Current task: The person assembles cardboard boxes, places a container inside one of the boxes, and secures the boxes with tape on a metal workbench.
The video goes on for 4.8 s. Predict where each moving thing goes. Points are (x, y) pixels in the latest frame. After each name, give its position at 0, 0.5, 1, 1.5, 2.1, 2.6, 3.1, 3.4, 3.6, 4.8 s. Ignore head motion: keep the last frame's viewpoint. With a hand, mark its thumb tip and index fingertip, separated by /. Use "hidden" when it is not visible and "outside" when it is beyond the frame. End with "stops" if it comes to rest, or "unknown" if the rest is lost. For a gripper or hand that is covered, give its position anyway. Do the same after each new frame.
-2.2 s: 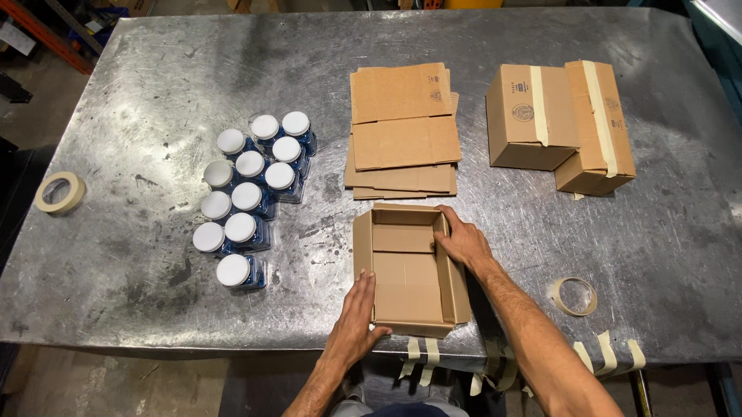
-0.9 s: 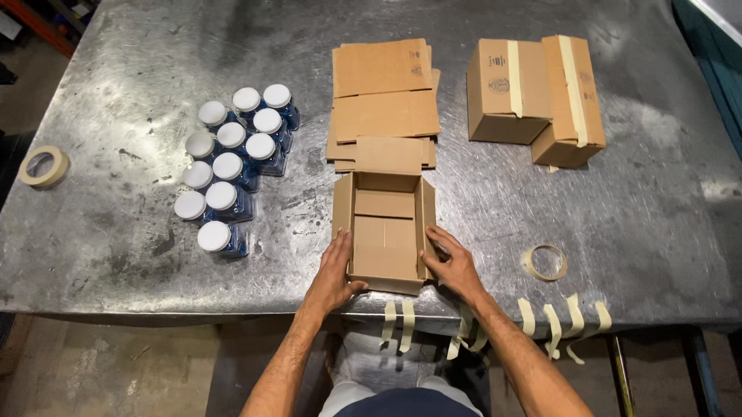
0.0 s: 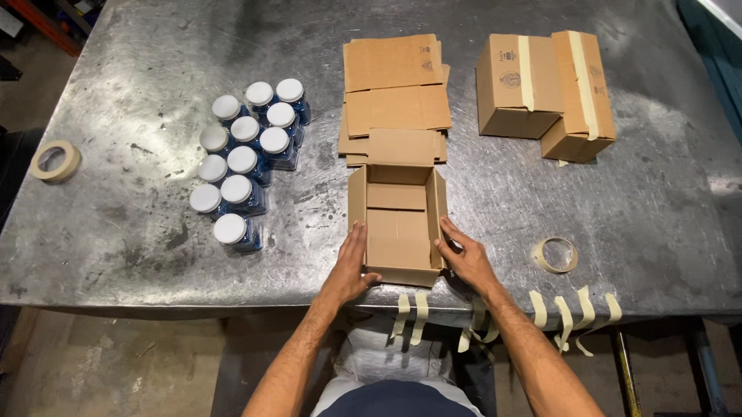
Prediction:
blue jar with white lid: (236, 232) (236, 232) (236, 232) (236, 232) (236, 232) (236, 230) (398, 198) (406, 217) (406, 218) (401, 215)
left hand: (382, 281)/(366, 226) (382, 281)/(366, 226) (382, 280)/(367, 226) (382, 279)/(367, 224) (380, 289)/(368, 231) (243, 236)/(222, 214) (403, 213)/(387, 178) (417, 231)/(398, 199) (410, 220)/(396, 192) (375, 255)/(361, 224)
right hand: (437, 243)/(439, 221) (438, 241)/(441, 221) (438, 241)/(439, 219) (438, 250)/(440, 222) (434, 254)/(442, 225) (443, 245)/(449, 223) (448, 242)/(449, 223) (449, 245)/(449, 224) (451, 243)/(450, 223) (440, 270)/(441, 230)

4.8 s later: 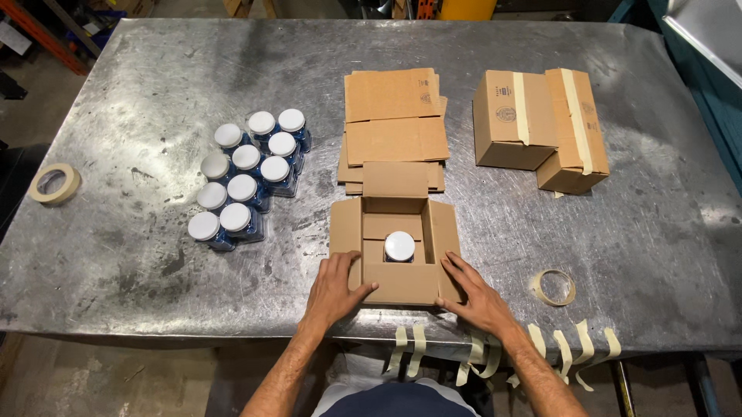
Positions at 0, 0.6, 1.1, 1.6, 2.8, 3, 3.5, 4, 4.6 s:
left hand: (374, 287)/(360, 255) (368, 250)/(360, 227) (364, 200)/(367, 179) (371, 223)/(369, 210) (376, 220)/(348, 192) (375, 222)/(339, 189) (374, 224)/(348, 195) (350, 200)/(324, 192) (368, 221)/(341, 186)
right hand: (439, 303)/(440, 262) (429, 308)/(433, 283) stops

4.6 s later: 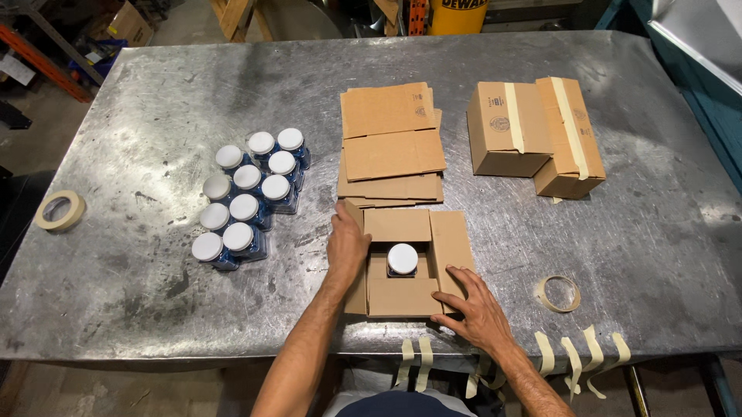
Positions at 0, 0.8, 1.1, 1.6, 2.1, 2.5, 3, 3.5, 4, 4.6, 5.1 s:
left hand: (369, 236)/(341, 203) (385, 248)/(359, 223) (386, 249)/(358, 232) (385, 251)/(360, 238) (407, 264)/(360, 234) (407, 260)/(362, 228) (406, 259)/(362, 231) (404, 255)/(360, 227) (400, 254)/(361, 236) (401, 270)/(361, 246) (405, 288)/(359, 245)
right hand: (435, 317)/(434, 296) (461, 290)/(508, 264) (445, 290)/(436, 277) (425, 291)/(426, 260) (421, 292)/(424, 259) (413, 281)/(427, 244) (425, 254)/(418, 235) (418, 250)/(410, 241) (419, 267)/(405, 251) (417, 263)/(419, 249) (421, 270)/(413, 257)

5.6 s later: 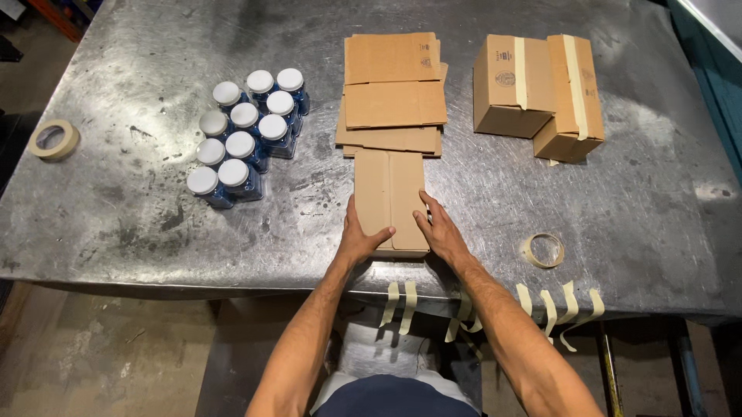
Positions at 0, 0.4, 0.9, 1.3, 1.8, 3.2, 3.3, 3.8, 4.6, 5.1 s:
strip of masking tape: (409, 307) (409, 307) (409, 307) (409, 307) (409, 307) (409, 307) (409, 307) (409, 307) (401, 325) (359, 375)
left hand: (397, 229)/(353, 192) (397, 230)/(356, 192) (397, 228)/(355, 191) (398, 227)/(356, 191) (397, 229)/(355, 192) (394, 231)/(350, 201) (369, 236)/(341, 222) (397, 346)/(387, 332) (364, 362)/(372, 361) (354, 378)/(355, 369)
right hand: (414, 212)/(419, 191) (415, 219)/(420, 195) (420, 213)/(417, 190) (426, 203)/(417, 187) (423, 209)/(413, 197) (403, 202)/(392, 186) stops

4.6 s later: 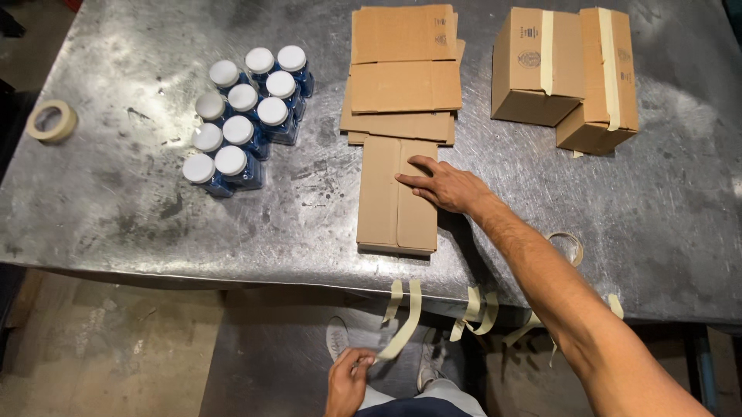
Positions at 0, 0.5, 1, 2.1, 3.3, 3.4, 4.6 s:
strip of masking tape: (407, 326) (361, 385) (346, 266) (381, 196) (400, 197) stops
left hand: (368, 360)/(376, 359) (356, 382)/(357, 373) (366, 221)/(380, 217) (405, 139)/(403, 138) (393, 247)/(391, 259) (398, 250)/(395, 262) (397, 251)/(375, 258)
right hand: (414, 189)/(397, 178) (416, 194)/(399, 179) (417, 196)/(399, 183) (420, 205)/(402, 194) stops

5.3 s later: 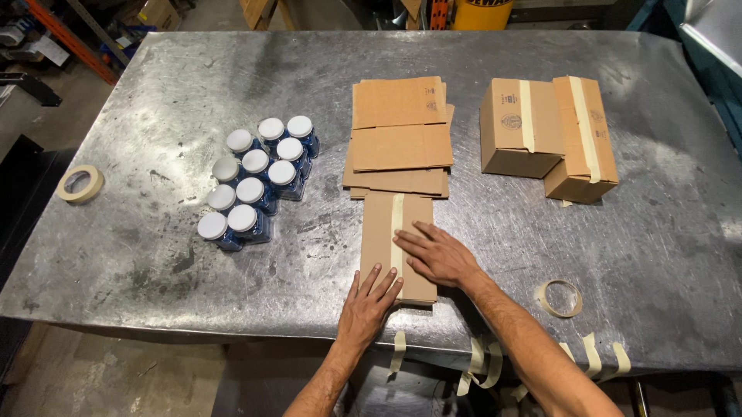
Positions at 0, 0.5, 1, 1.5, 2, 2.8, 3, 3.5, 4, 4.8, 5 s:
plain brown cardboard box: (398, 249) (399, 247) (401, 247) (395, 246) (408, 251) (549, 217) (555, 211) (555, 201) stops
strip of masking tape: (397, 244) (396, 241) (396, 243) (393, 242) (406, 248) (553, 210) (560, 203) (560, 192) stops
left hand: (395, 302)/(402, 280) (401, 300)/(402, 279) (396, 299)/(401, 278) (395, 302)/(385, 290) (400, 209)/(392, 191) (508, 222)/(492, 210) (517, 215)/(501, 204) (517, 205)/(503, 195) (465, 193)/(456, 186) (360, 175)/(346, 161) (358, 177)/(344, 162)
right hand: (407, 261)/(394, 236) (395, 215)/(398, 192) (391, 229)/(404, 195) (395, 288)/(422, 253) (410, 305)/(454, 301) (599, 240)/(606, 234) (604, 233)/(610, 229) (607, 227)/(610, 223) (610, 224)/(622, 225) (438, 160)/(449, 155) (432, 172)/(440, 164)

